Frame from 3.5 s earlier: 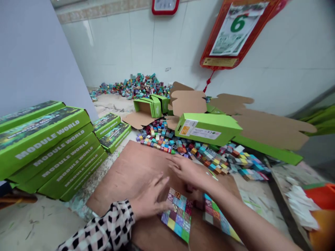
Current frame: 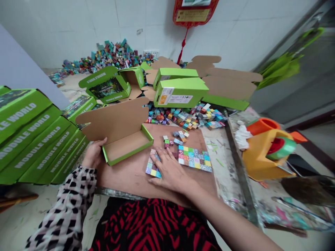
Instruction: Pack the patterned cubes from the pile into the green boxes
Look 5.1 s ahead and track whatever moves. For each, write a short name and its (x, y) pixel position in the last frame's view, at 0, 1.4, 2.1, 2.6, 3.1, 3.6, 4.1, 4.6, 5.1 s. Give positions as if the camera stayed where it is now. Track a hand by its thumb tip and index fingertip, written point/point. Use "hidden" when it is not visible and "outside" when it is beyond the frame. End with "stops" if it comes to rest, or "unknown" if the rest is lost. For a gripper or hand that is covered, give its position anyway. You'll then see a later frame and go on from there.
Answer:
rectangular slab of patterned cubes: (194, 158) (192, 164) (200, 168) (134, 147) (127, 150) (127, 151) (127, 151) (117, 154) (116, 153)
squarish slab of patterned cubes: (155, 165) (157, 176) stops
right hand: (150, 181)/(151, 154) (189, 175)/(187, 150) (204, 175)/(196, 154) (145, 155)/(138, 140) (135, 156)/(130, 143) (139, 151)/(133, 146) (139, 151)/(132, 145) (129, 154)/(124, 148) (127, 156)/(124, 152)

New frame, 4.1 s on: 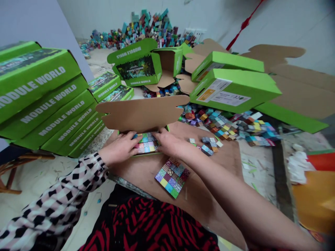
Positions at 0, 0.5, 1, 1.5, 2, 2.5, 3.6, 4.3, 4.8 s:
open green cardboard box: (142, 124) (144, 127) (146, 127) stops
rectangular slab of patterned cubes: (146, 144) (135, 143) (134, 143) (138, 143) stops
squarish slab of patterned cubes: (173, 177) (173, 177) (173, 177) (172, 177) (169, 184) (171, 185) (182, 185) (190, 195) (190, 195)
small green, white and purple cube cluster: (194, 146) (194, 146) (194, 146) (194, 146) (194, 146) (194, 146) (206, 154) (218, 176) (220, 179)
maroon cube: (203, 165) (203, 165) (203, 165) (203, 165) (203, 165) (203, 165) (203, 165) (209, 174) (211, 177)
light blue cube piece: (207, 151) (207, 151) (207, 151) (207, 151) (207, 151) (208, 149) (218, 162) (225, 185) (228, 189)
left hand: (139, 148)/(142, 137) (121, 143)/(119, 131) (123, 144)/(121, 132) (124, 143)/(119, 131) (132, 174)/(126, 161) (158, 202)/(162, 177) (182, 196)/(190, 173) (211, 181)/(218, 166) (212, 182)/(219, 172)
right hand: (160, 147)/(152, 138) (147, 148)/(143, 139) (145, 149)/(142, 144) (179, 192)/(170, 164) (188, 175)/(182, 162) (209, 153)/(207, 149) (212, 160)/(207, 154) (219, 190)/(217, 173) (222, 193)/(224, 177)

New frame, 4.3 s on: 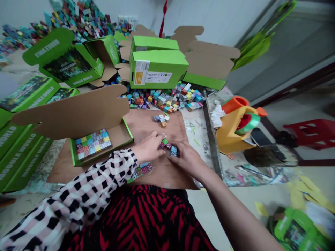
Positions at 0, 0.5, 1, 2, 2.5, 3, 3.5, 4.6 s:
light blue cube piece: (174, 150) (176, 152) (181, 153) (166, 152) (166, 151) (164, 148) (162, 147) (159, 146)
left hand: (162, 151)/(166, 137) (164, 151)/(168, 141) (165, 151)/(171, 145) (162, 150)/(168, 142) (167, 155)/(162, 145) (166, 150)/(162, 144) (165, 149)/(165, 137) (155, 147)/(161, 141)
right hand: (171, 155)/(167, 143) (173, 157)/(173, 143) (176, 157)/(176, 149) (163, 158)/(169, 138) (162, 137)/(158, 135) (168, 137)/(168, 140) (174, 121)/(167, 114) (166, 149)/(163, 141)

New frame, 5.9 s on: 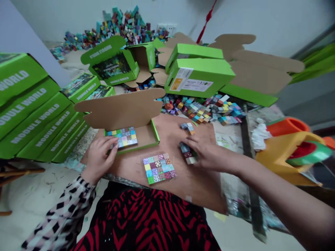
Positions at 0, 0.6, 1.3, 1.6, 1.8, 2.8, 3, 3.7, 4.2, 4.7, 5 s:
small green, white and purple cube cluster: (187, 153) (140, 135) (137, 134) (141, 134) stops
small blue, white and orange cube cluster: (187, 128) (187, 128) (187, 128) (186, 125) (186, 131) (191, 150) (191, 150) (187, 147) (190, 150) stops
brown speckled cube: hidden hidden hidden hidden hidden (208, 119) (207, 119) (179, 154) (183, 152) stops
cyan and orange cube piece: hidden hidden hidden hidden hidden hidden hidden (208, 126) (207, 126) (208, 139) (200, 150)
left hand: (117, 146)/(119, 139) (121, 151)/(124, 145) (121, 152)/(125, 146) (121, 151)/(125, 143) (120, 152)/(125, 142) (178, 162)/(178, 159) (178, 161)/(177, 159) (176, 155)/(175, 151) (181, 151)/(186, 143) (184, 152)/(184, 148) (184, 152)/(183, 148)
right hand: (192, 161)/(177, 141) (143, 142)/(139, 129) (143, 138)/(141, 135) (175, 123)/(174, 121) (185, 132)/(184, 128) (210, 123)/(207, 120) (206, 122)/(207, 120) (182, 156)/(182, 152) (211, 135)/(205, 126) (205, 144)/(202, 134) (198, 156)/(190, 145)

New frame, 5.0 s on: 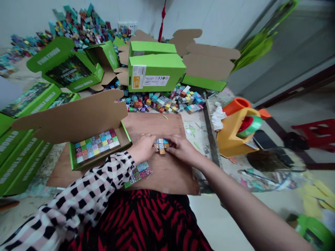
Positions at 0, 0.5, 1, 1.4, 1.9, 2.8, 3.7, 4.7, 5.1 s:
small blue, white and orange cube cluster: (160, 145) (161, 143) (162, 142) (162, 142) (162, 144) (163, 142) (164, 142) (156, 139) (157, 142)
yellow cube piece: hidden hidden hidden (180, 109) (171, 140) (167, 139) (169, 141) hidden hidden
orange-brown cube: (162, 151) (162, 150) (164, 149) (162, 148) (162, 150) (161, 149) (176, 151) hidden hidden
left hand: (156, 147)/(156, 144) (157, 148)/(160, 137) (164, 151)/(162, 137) (163, 150)/(161, 138) (162, 152)/(161, 139) (154, 147)/(162, 137) (155, 149)/(160, 135) (106, 165)/(111, 153) (99, 162)/(105, 152)
right hand: (168, 149)/(160, 139) (172, 145)/(161, 134) (174, 111)/(176, 107) (178, 112)/(180, 110) (172, 144)/(170, 139) (160, 151)/(167, 145) (178, 151)/(176, 149) (169, 147)/(148, 138) (163, 148)/(151, 136)

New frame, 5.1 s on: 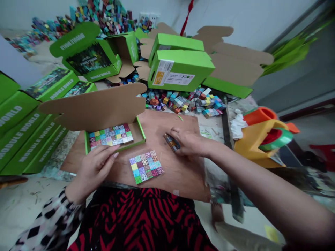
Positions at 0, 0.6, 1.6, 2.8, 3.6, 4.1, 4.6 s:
small blue, white and orange cube cluster: (172, 142) (171, 142) (170, 142) (170, 141) (134, 129) (133, 132) (135, 133)
left hand: (115, 155)/(122, 145) (119, 147)/(123, 141) (121, 143)/(125, 137) (121, 138)/(126, 136) (123, 140)/(130, 137) stops
right hand: (178, 149)/(166, 135) (181, 150)/(161, 130) (173, 153)/(159, 131) (172, 148)/(162, 131) (135, 137)/(127, 123) (136, 137)/(128, 126) (134, 140)/(128, 126)

